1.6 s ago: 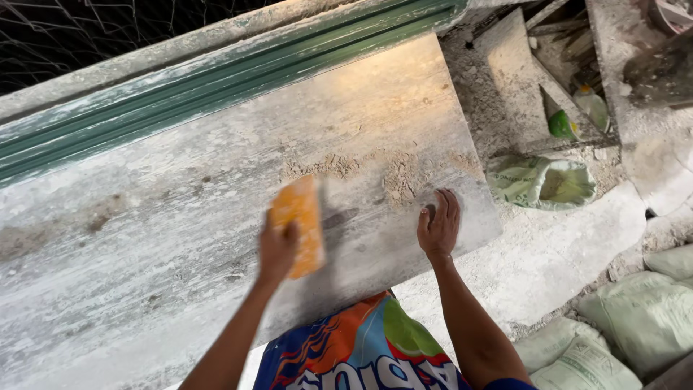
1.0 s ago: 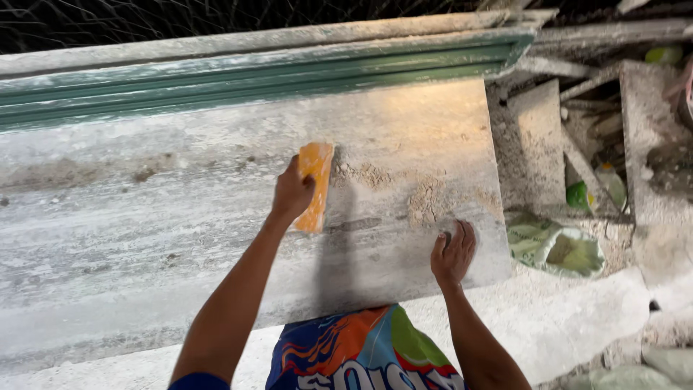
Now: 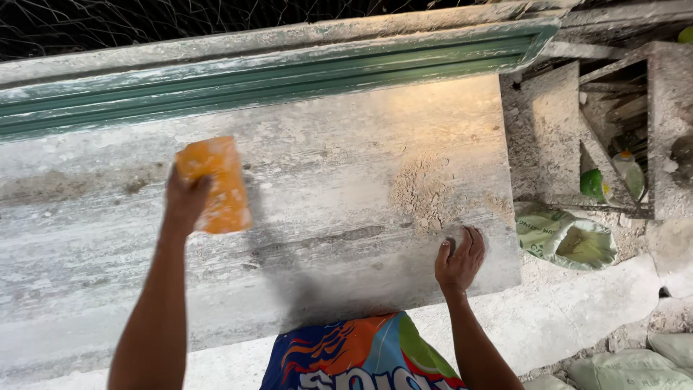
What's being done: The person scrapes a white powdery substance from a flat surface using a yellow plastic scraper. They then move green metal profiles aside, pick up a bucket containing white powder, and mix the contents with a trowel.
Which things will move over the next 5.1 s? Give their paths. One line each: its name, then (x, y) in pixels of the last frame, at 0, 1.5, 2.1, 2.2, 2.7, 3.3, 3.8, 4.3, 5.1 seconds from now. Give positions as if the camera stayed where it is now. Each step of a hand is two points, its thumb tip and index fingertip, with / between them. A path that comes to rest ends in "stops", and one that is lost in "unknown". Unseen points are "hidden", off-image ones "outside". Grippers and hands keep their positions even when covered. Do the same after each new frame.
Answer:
orange-yellow plastic scraper: (215, 184) (319, 157) (333, 177) (338, 203) (397, 171) (458, 167) (433, 213) (470, 189) (548, 176)
left hand: (212, 174)/(202, 157) (317, 143)/(305, 120) (330, 170)/(324, 150) (333, 196)/(321, 177) (395, 167)/(378, 148) (462, 158)/(450, 135) (431, 228)/(443, 223) (471, 203)/(484, 196) (515, 175)/(533, 172)
right hand: (448, 239)/(464, 226) (487, 211)/(502, 197) (479, 214)/(496, 200) (478, 214)/(495, 200) (484, 207)/(499, 193) (489, 206)/(506, 191) (514, 229)/(513, 220) (515, 223)/(514, 218) (503, 218)/(504, 213)

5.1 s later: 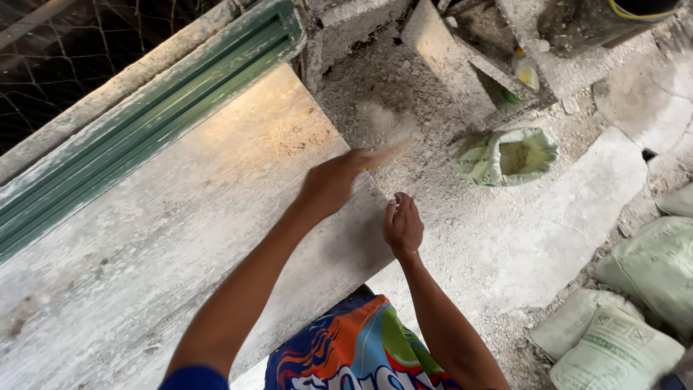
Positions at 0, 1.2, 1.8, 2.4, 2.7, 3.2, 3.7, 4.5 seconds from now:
orange-yellow plastic scraper: (381, 156) (281, 238) outside outside outside outside outside outside
left hand: (351, 169)/(367, 158) (262, 236)/(257, 227) outside outside outside outside outside outside
right hand: (393, 201)/(396, 195) (391, 191)/(401, 182) (251, 269)/(241, 251) outside outside outside outside outside

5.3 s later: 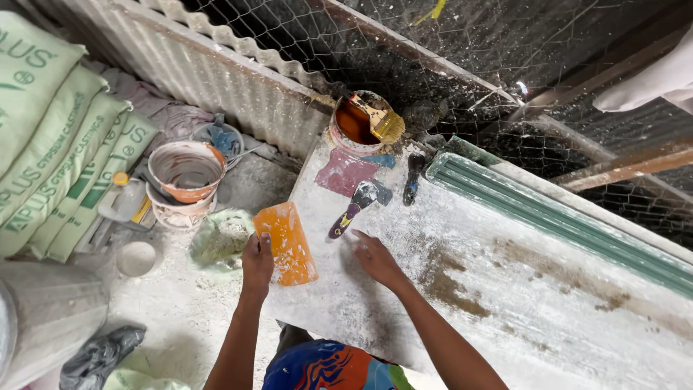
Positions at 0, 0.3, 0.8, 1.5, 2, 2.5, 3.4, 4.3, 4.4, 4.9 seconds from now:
orange-yellow plastic scraper: (286, 244) (293, 224) (301, 204) (305, 212) (318, 175) stops
purple-handled putty knife: (352, 210) (359, 205) (351, 227) (350, 215) (348, 221) (350, 192) (341, 190) stops
dark green ribbed profile with closed ends: (563, 225) (563, 225) (563, 225) (563, 225) (563, 225) (563, 225) (563, 225) (563, 225) (563, 225) (635, 255)
left hand: (265, 232)/(272, 238) (276, 208)/(278, 213) (290, 185)/(289, 191) (287, 205)/(291, 213) (317, 186)/(322, 183) (315, 185)/(313, 184) (344, 227)/(337, 201) (429, 203)/(429, 193) (418, 189)/(405, 189) (465, 194)/(472, 171)
right hand: (353, 248)/(353, 228) (331, 230)/(336, 218) (351, 265)/(349, 253) (344, 255)/(345, 244) (349, 264)/(347, 254) (337, 232)/(341, 218) (378, 224)/(384, 204) (460, 289)/(443, 285) (469, 296)/(452, 292) (515, 301)/(503, 295)

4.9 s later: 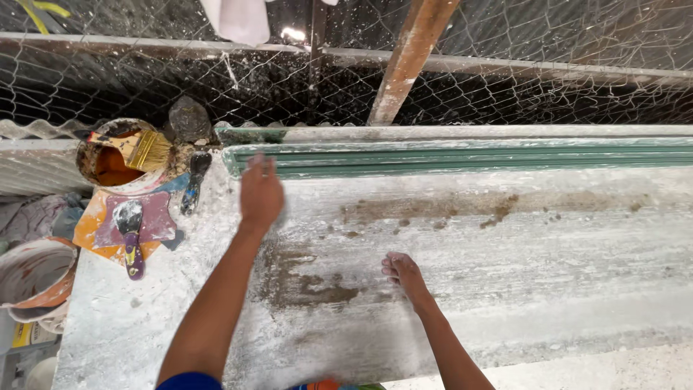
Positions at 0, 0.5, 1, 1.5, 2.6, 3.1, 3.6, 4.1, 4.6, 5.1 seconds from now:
dark green ribbed profile with closed ends: (466, 158) (489, 163) (486, 206) (494, 277) (471, 321) (476, 332) (514, 336) (545, 324) (517, 325) (512, 333)
left hand: (276, 174)/(272, 146) (308, 168)/(299, 155) (302, 222)/(308, 220) (314, 342)/(337, 318) (219, 354)/(226, 341) (196, 346)/(198, 321) (296, 342)/(292, 321) (339, 324)/(332, 303) (343, 327)/(339, 310) (327, 334)/(328, 316)
right hand: (393, 254)/(386, 251) (412, 244)/(404, 240) (475, 212)/(457, 216) (538, 270)/(505, 243) (474, 320)/(453, 298) (448, 346)/(430, 340) (519, 353)/(495, 347) (540, 335)/(519, 343) (531, 336)/(514, 346) (521, 345)/(509, 356)

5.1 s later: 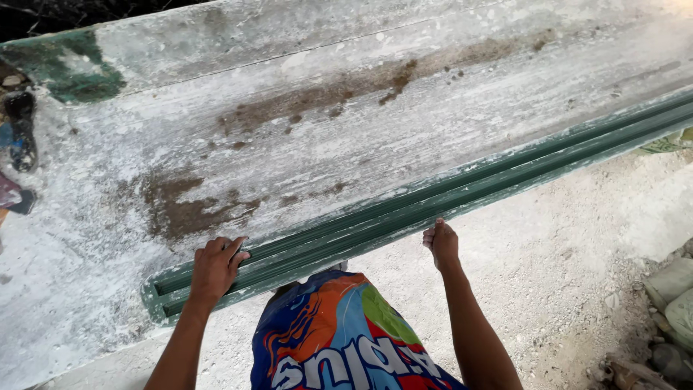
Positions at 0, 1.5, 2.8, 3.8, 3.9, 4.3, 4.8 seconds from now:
dark green ribbed profile with closed ends: (433, 204) (416, 203) (431, 209) stops
teal profile with grey back: (281, 30) (281, 30) (355, 1) outside outside (386, 40) (398, 118)
left hand: (248, 255)/(246, 238) (225, 252)/(208, 235) (128, 39)/(103, 2) (154, 48)/(130, 28) (155, 53)/(129, 35) (168, 121)/(158, 115) (230, 232)/(220, 231)
right hand: (439, 211)/(430, 224) (327, 191)/(326, 176) (338, 183)/(351, 159) (336, 165)/(348, 154) (329, 132)/(337, 120) (374, 91)/(371, 100) (410, 108)/(402, 127)

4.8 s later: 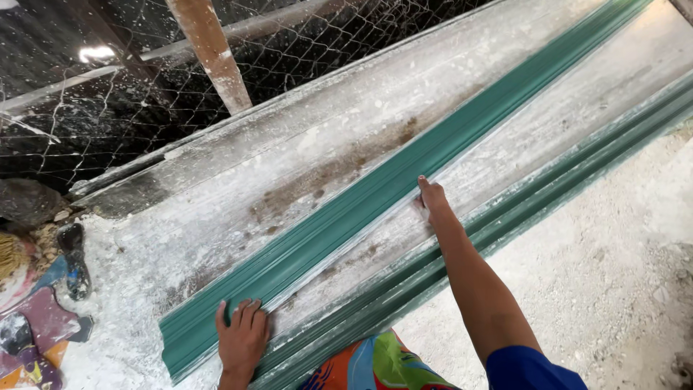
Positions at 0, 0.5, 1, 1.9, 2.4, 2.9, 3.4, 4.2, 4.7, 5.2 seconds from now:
teal profile with grey back: (406, 173) (406, 190) (415, 184) (434, 171) (414, 174) (415, 174) (409, 175) (399, 183) stops
left hand: (269, 316)/(260, 317) (226, 327)/(216, 320) (256, 315)/(253, 306) (300, 282)/(298, 276) (298, 279)/(304, 270) (293, 276)/(317, 259) (296, 275)/(322, 255) (225, 278)/(214, 292) (232, 292)/(225, 303) (230, 285)/(219, 300)
right hand: (415, 163)/(410, 180) (386, 211)/(389, 219) (423, 183)/(415, 194) (444, 174)/(439, 188) (416, 191)/(420, 197) (413, 196)/(414, 198) (410, 195)/(432, 189) (405, 201)/(422, 185) (407, 207)/(426, 190) (406, 205)/(422, 193)

